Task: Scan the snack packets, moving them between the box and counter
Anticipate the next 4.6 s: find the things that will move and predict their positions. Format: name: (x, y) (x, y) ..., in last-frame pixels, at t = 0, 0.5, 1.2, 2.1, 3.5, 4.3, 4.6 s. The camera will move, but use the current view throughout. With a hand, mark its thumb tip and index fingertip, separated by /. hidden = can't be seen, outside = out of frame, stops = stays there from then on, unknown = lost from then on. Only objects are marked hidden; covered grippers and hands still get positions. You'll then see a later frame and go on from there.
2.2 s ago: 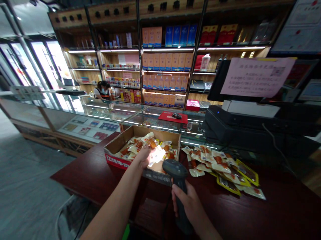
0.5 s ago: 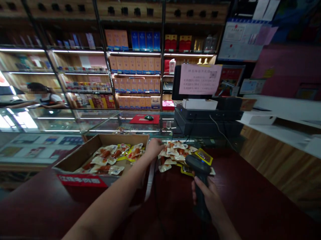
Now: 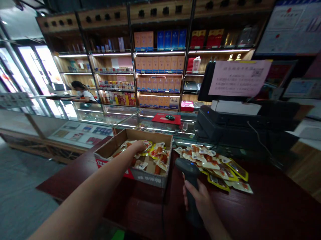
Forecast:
black handheld barcode scanner: (191, 181) (185, 179) (181, 178) (178, 169) (269, 198) (189, 176) (190, 177)
white sausage snack packet: hidden (145, 143) (151, 148) (154, 152) (211, 154) hidden hidden
left hand: (150, 145)/(148, 145) (152, 144)/(150, 143) (150, 151)/(149, 145) (155, 154)/(157, 150) (216, 154)/(212, 149) unknown
right hand: (184, 179)/(184, 180) (179, 177)/(179, 179) (175, 177)/(175, 178) (171, 167)/(172, 168) (259, 190)/(254, 199) (183, 174)/(184, 175) (183, 174)/(184, 177)

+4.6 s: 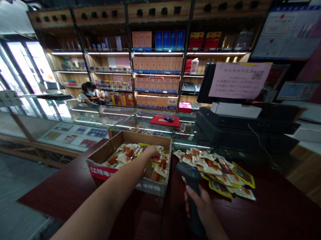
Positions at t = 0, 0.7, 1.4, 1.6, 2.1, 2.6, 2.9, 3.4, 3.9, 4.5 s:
black handheld barcode scanner: (192, 186) (188, 186) (185, 187) (186, 189) (219, 194) (290, 220) (296, 225) (219, 196) (196, 192) (197, 194)
white sausage snack packet: (156, 153) (151, 158) (154, 161) (154, 162) (167, 153) (218, 155) (219, 161) hidden hidden hidden
white sausage snack packet: hidden hidden hidden hidden hidden hidden hidden hidden (162, 163) (157, 154)
left hand: (160, 156)/(157, 152) (156, 168)/(155, 158) (153, 170)/(151, 164) (154, 170)/(152, 164) (171, 158)/(169, 154) (227, 164)/(222, 160) (223, 168)/(219, 164) (164, 158)/(160, 159) (163, 162)/(161, 160) (150, 152)/(147, 153)
right hand: (186, 184)/(185, 186) (181, 186)/(181, 186) (177, 188)/(176, 184) (178, 189)/(178, 186) (212, 190)/(208, 188) (276, 209)/(271, 219) (285, 215)/(277, 219) (213, 193)/(209, 191) (189, 189)/(189, 189) (189, 191)/(188, 190)

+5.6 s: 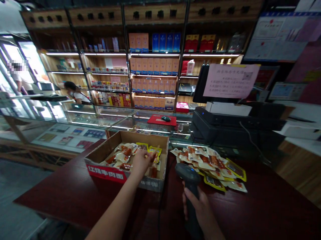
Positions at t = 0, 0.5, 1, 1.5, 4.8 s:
black handheld barcode scanner: (191, 187) (180, 187) (174, 187) (195, 187) (171, 188)
white sausage snack packet: (149, 156) (145, 149) (145, 150) (155, 146) hidden
yellow snack pouch with red food picture: (155, 153) hidden hidden hidden (148, 154)
left hand: (151, 156)/(150, 157) (143, 150)/(140, 148) (142, 150)/(140, 147) (152, 145)/(150, 145) (151, 153)/(155, 156)
right hand: (184, 187)/(183, 185) (174, 187)/(174, 187) (166, 188)/(167, 187) (188, 185)/(187, 183) (164, 192)/(165, 194)

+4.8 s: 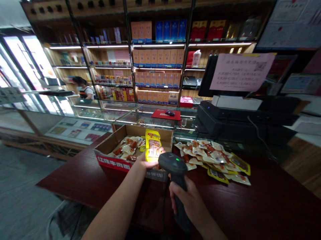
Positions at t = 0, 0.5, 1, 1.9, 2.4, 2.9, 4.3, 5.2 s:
black handheld barcode scanner: (177, 178) (223, 188) (311, 233) (226, 198) (197, 185) (199, 185) (191, 186) (283, 228)
yellow snack pouch with red food picture: (153, 147) (174, 139) (236, 186) (239, 205) stops
yellow snack pouch with clear window: hidden (148, 144) (148, 144) (148, 144) (148, 144) (148, 141) (163, 147) (217, 182)
left hand: (157, 145)/(160, 149) (178, 144)/(179, 144) (226, 181)/(226, 183) (163, 145)/(161, 145) (155, 145)/(151, 144) (152, 141)/(150, 140) (157, 149)/(162, 152) (208, 180)/(218, 188)
right hand: (170, 181)/(171, 183) (217, 185)/(213, 183) (298, 222)/(285, 218) (220, 195)/(216, 193) (191, 183)/(190, 182) (192, 183)/(190, 182) (185, 187)/(183, 185) (269, 217)/(264, 229)

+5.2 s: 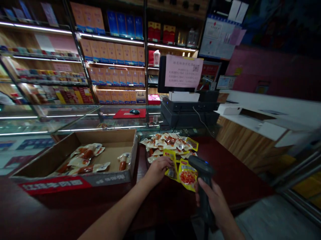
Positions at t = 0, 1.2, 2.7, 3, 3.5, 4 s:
black handheld barcode scanner: (205, 181) (153, 173) (165, 157) (184, 156) (192, 156) (175, 156)
yellow snack pouch with clear window: (171, 165) (169, 171) stops
white sausage snack packet: (123, 162) (125, 160) (133, 142) (158, 138) (170, 136) hidden
left hand: (165, 166)/(172, 169) (128, 166)/(128, 161) (134, 139)/(133, 144) (159, 138)/(156, 142) (173, 135)/(166, 134) (147, 133)/(144, 135)
right hand: (197, 177)/(197, 187) (147, 174)/(149, 173) (159, 155)/(160, 157) (178, 154)/(179, 158) (187, 152)/(187, 158) (169, 153)/(170, 156)

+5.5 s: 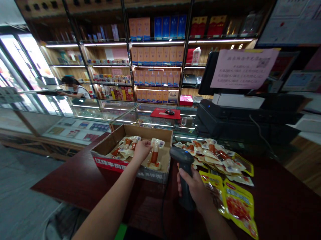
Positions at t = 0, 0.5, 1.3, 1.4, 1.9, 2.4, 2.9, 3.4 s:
black handheld barcode scanner: (185, 170) (185, 170) (253, 178) (257, 181) (236, 175) (182, 168) (179, 168) (188, 174)
white sausage snack packet: (155, 154) (155, 153) (192, 148) (201, 148) hidden hidden hidden hidden
white sausage snack packet: hidden hidden (137, 144) (137, 144) (137, 144) (137, 144) (141, 152) (148, 144)
left hand: (150, 147)/(152, 146) (151, 145)/(152, 145) (201, 140)/(197, 138) (205, 145)/(200, 144) (194, 140)/(190, 140) (139, 144)/(137, 143) (141, 155)/(140, 151) (148, 147)/(145, 143)
right hand: (178, 167)/(178, 166) (179, 167)/(179, 167) (246, 172)/(242, 175) (250, 175)/(245, 179) (228, 169)/(226, 176) (177, 165)/(177, 165) (173, 165)/(174, 165) (181, 171)/(181, 171)

